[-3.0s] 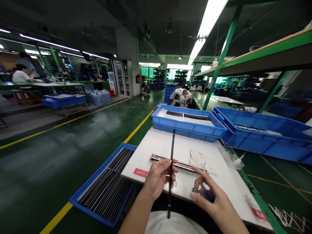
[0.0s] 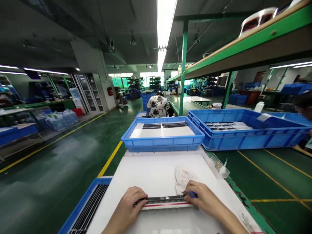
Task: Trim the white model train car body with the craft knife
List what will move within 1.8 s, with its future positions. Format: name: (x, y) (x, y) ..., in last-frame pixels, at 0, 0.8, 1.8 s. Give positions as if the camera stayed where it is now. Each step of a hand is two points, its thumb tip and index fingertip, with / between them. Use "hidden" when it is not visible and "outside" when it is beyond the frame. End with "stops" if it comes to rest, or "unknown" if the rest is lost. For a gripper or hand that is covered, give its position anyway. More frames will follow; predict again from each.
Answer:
blue craft knife: (193, 194) (211, 206) (217, 204)
right hand: (183, 196)/(187, 198) (193, 189)/(194, 196) (206, 185)/(210, 198)

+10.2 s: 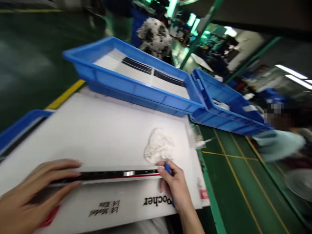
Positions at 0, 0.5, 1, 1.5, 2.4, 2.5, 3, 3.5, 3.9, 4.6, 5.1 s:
white model train car body: (105, 177) (109, 173) (115, 174) (114, 173) (114, 173) (113, 175) (134, 174) (140, 169) (134, 170) (138, 172) (146, 174)
black window strip: (106, 175) (111, 171) (116, 173) (114, 172) (115, 172) (114, 173) (135, 173) (141, 168) (134, 168) (138, 170) (146, 172)
blue craft knife: (169, 174) (170, 176) (174, 180) (175, 176) (170, 172) (170, 172) (187, 180) (187, 179) (188, 174) (188, 179) (187, 182)
right hand: (157, 164)/(157, 165) (158, 164)/(158, 165) (169, 163)/(167, 165) (165, 164)/(165, 163) (159, 168)/(161, 165) (159, 168)/(161, 165) (174, 169)/(174, 166) (177, 165)/(176, 165) (178, 166)/(177, 166) (177, 167)/(178, 166) (177, 172)/(179, 167)

